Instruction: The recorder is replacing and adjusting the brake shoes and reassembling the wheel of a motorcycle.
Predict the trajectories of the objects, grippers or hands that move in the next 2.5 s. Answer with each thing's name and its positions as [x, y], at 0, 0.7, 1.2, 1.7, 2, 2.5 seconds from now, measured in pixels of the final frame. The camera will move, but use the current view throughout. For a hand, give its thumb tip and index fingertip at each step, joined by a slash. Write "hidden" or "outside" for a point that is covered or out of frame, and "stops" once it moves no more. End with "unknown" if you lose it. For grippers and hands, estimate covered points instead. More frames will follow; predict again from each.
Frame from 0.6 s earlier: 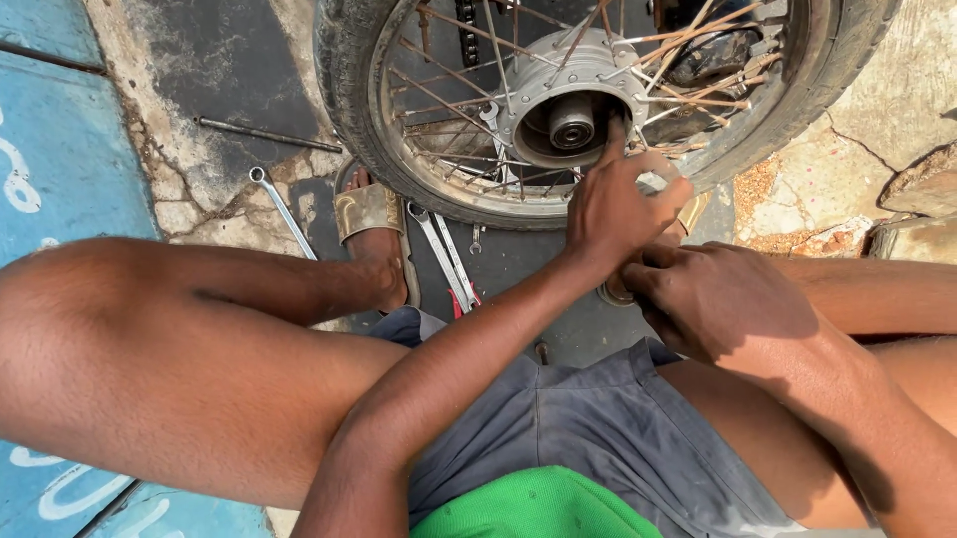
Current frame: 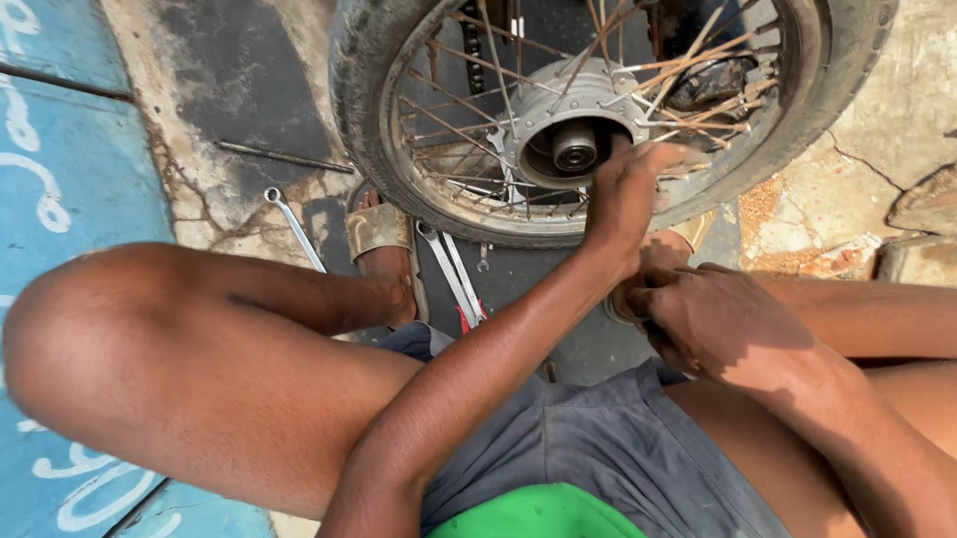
spoked motorcycle wheel: [579, 123] [579, 123] [589, 135] [601, 126] [587, 131] [581, 119]
left hand: [675, 145]/[685, 143] [542, 163]/[547, 126] [547, 160]/[538, 135] [546, 120]/[539, 111] [549, 126]/[528, 127] [547, 116]/[461, 89]
right hand: [671, 328]/[633, 300] [624, 325]/[595, 288] [608, 259]/[591, 236] [591, 207]/[580, 183] [603, 219]/[598, 175] [619, 243]/[599, 168]

